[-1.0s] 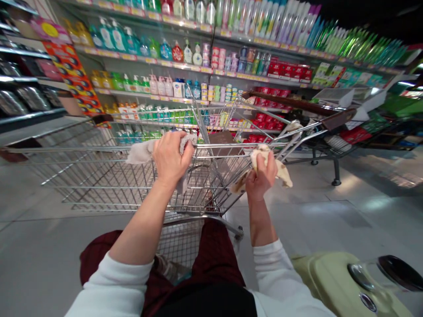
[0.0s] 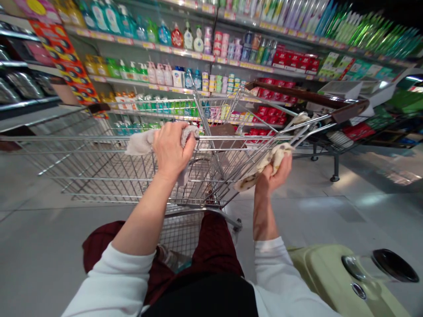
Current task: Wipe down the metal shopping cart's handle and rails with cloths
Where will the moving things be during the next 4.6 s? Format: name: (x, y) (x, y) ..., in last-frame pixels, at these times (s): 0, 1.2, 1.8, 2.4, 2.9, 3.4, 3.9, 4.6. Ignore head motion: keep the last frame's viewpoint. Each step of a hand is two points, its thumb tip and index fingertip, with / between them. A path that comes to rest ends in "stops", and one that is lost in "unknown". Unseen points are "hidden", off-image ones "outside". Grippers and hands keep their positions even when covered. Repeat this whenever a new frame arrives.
gray cloth: (151, 141) (152, 142) (151, 142) (151, 142) (150, 141) (151, 142) (149, 140) (103, 145)
cream spotted cloth: (271, 161) (242, 181) (250, 154) (220, 185) (215, 159) (202, 176) (202, 180) (227, 144)
left hand: (191, 134)/(189, 130) (194, 134)/(191, 129) (193, 134)/(190, 130) (193, 134)/(191, 128) (193, 132)/(191, 129) (190, 129)/(190, 127) (189, 129)/(190, 126) (144, 129)/(145, 126)
right hand: (270, 167)/(280, 154) (229, 184)/(220, 179) (232, 158)/(231, 143) (215, 189)/(203, 182) (202, 166)/(193, 157) (203, 176)/(191, 170) (191, 186)/(183, 186) (218, 135)/(225, 135)

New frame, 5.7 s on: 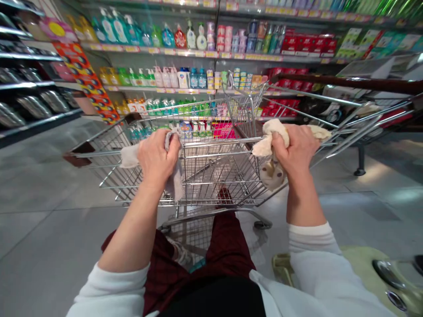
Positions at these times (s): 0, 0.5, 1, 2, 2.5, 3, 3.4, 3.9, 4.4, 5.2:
gray cloth: (173, 151) (183, 146) (181, 144) (147, 155) (146, 155) (147, 154) (164, 154) (177, 178) (165, 171) (159, 177)
cream spotted cloth: (278, 143) (267, 152) (244, 180) (227, 165) (214, 186) (233, 134) (235, 138) stops
left hand: (176, 137)/(175, 137) (185, 137)/(183, 137) (184, 138)/(183, 136) (184, 137)/(183, 135) (185, 137)/(184, 135) (186, 142)/(182, 135) (202, 167)/(200, 154) (195, 190)/(198, 173) (187, 177)/(187, 165) (181, 181)/(176, 170)
right hand: (274, 134)/(277, 131) (250, 160)/(247, 146) (242, 182)/(229, 177) (219, 173)/(208, 165) (203, 191)/(192, 187) (223, 146)/(214, 131) (218, 143)/(212, 132) stops

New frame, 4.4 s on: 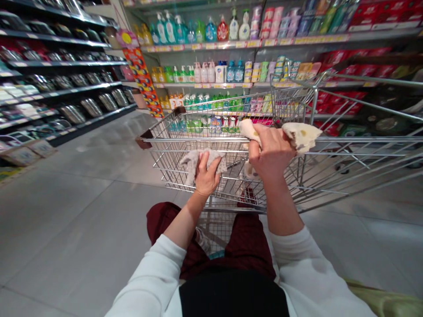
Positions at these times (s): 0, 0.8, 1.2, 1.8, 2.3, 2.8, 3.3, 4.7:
gray cloth: (198, 162) (192, 167) (191, 163) (184, 171) (175, 164) (150, 143) (155, 161) (182, 171)
left hand: (218, 170)/(218, 159) (211, 174)/(208, 163) (203, 172)/(199, 158) (198, 179)/(195, 168) (187, 168)/(178, 156) (166, 152)/(148, 139) (168, 162)/(161, 158) (193, 179)/(188, 168)

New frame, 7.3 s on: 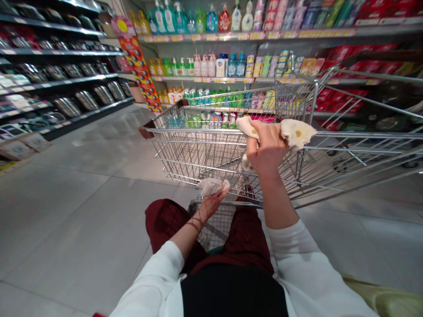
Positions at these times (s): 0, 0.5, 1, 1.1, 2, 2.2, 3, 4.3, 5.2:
gray cloth: (212, 187) (211, 175) (210, 156) (205, 137) (207, 123) stops
cream spotted cloth: (274, 131) (274, 132) (274, 132) (274, 132) (239, 195) (241, 191) (248, 196) (302, 187) (317, 195)
right hand: (255, 138)/(248, 124) (255, 138)/(247, 125) (255, 138)/(247, 124) (254, 138)/(246, 124) (232, 197)/(232, 194) (236, 195)/(230, 192) (244, 202)/(238, 196) (284, 192)/(283, 181) (309, 196)/(313, 188)

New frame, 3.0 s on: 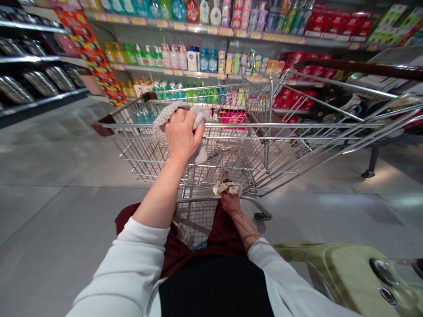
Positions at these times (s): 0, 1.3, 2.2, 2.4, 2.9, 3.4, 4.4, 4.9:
gray cloth: (177, 114) (176, 113) (177, 113) (176, 111) (173, 115) (161, 118) (200, 117) (190, 117)
cream spotted cloth: (227, 188) (271, 174) (283, 179) (277, 178) (260, 190) (251, 190) (323, 134) (266, 168)
left hand: (205, 120)/(199, 119) (202, 119)/(197, 118) (201, 120)/(197, 119) (198, 121)/(193, 118) (196, 122)/(193, 121) (181, 122)/(176, 123) (225, 110)/(220, 108) (218, 113)/(213, 112)
right hand: (224, 195)/(218, 190) (257, 180)/(256, 171) (277, 181)/(279, 174) (267, 182)/(274, 175) (261, 187)/(261, 183) (252, 187)/(252, 183) (297, 129)/(309, 111) (249, 169)/(248, 160)

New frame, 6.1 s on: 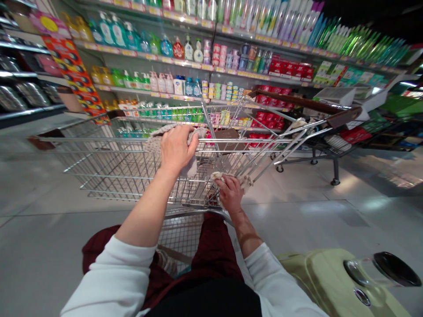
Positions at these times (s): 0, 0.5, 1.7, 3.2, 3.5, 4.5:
cream spotted cloth: (230, 180) (235, 162) (217, 167) (256, 157) (233, 178) (245, 184)
right hand: (224, 185)/(216, 179) (220, 165)/(217, 153) (207, 176)/(198, 167) (242, 163)/(238, 152) (224, 183)/(217, 177) (241, 187)/(238, 179)

